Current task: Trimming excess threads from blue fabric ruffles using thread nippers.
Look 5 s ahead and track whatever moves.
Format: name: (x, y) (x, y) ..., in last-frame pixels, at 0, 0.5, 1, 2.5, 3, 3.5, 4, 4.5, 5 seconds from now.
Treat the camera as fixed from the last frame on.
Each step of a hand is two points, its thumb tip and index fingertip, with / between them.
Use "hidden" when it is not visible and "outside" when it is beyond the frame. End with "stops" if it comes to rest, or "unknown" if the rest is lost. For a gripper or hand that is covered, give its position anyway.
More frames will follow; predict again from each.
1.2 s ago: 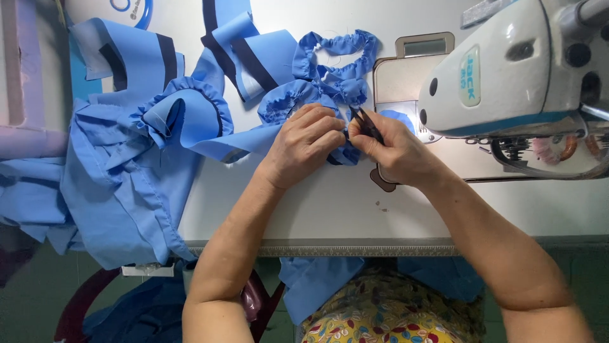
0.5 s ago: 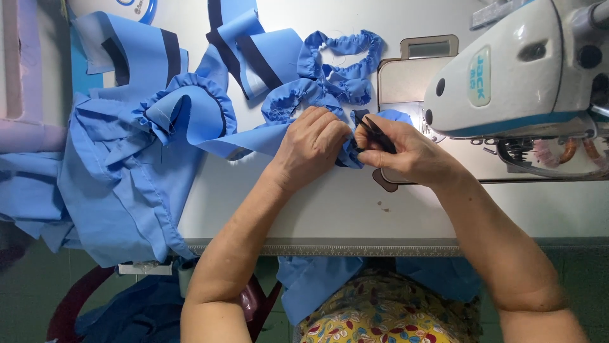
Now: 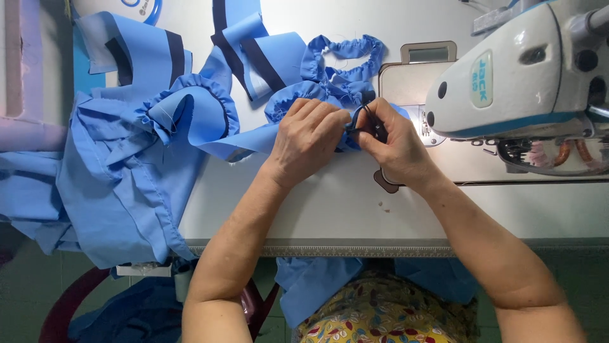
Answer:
black thread nippers: (374, 125) (385, 127) (387, 129) (384, 111) stops
blue ruffled fabric strip with navy trim: (310, 128) (311, 128) (313, 129) (317, 128) (316, 128) (320, 130) (322, 144) (323, 146) (325, 149)
left hand: (345, 117)/(345, 123) (343, 120)/(342, 129) (339, 124)/(345, 122) (333, 119)/(343, 114) (332, 117)/(340, 128) (343, 117)/(349, 113) (343, 126)/(342, 126) (335, 124)/(339, 130) (342, 127)/(346, 135)
right hand: (359, 136)/(357, 129) (362, 128)/(363, 119) (362, 123)/(360, 118) (355, 128)/(364, 96) (363, 132)/(366, 121) (360, 126)/(360, 116) (360, 125)/(369, 109) (361, 121)/(360, 118) (358, 128)/(355, 133)

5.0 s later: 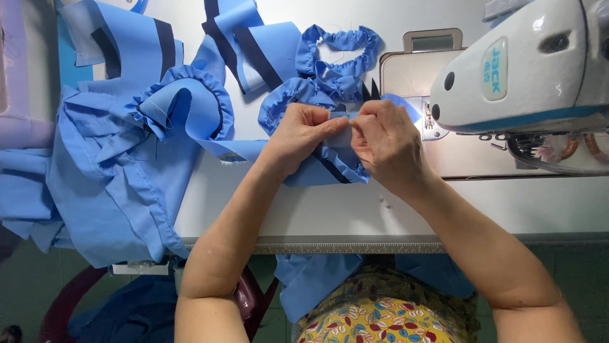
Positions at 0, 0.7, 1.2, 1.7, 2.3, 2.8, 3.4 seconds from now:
left hand: (340, 121)/(345, 129) (339, 122)/(343, 130) (340, 122)/(344, 129) (330, 113)/(332, 123) (335, 118)/(334, 131) (331, 112)/(329, 126) (339, 123)/(336, 134)
right hand: (358, 122)/(354, 127) (360, 121)/(359, 126) (356, 125)/(353, 127) (355, 128)/(356, 115) (355, 123)/(358, 135) (365, 115)/(362, 122) (350, 131)/(350, 141)

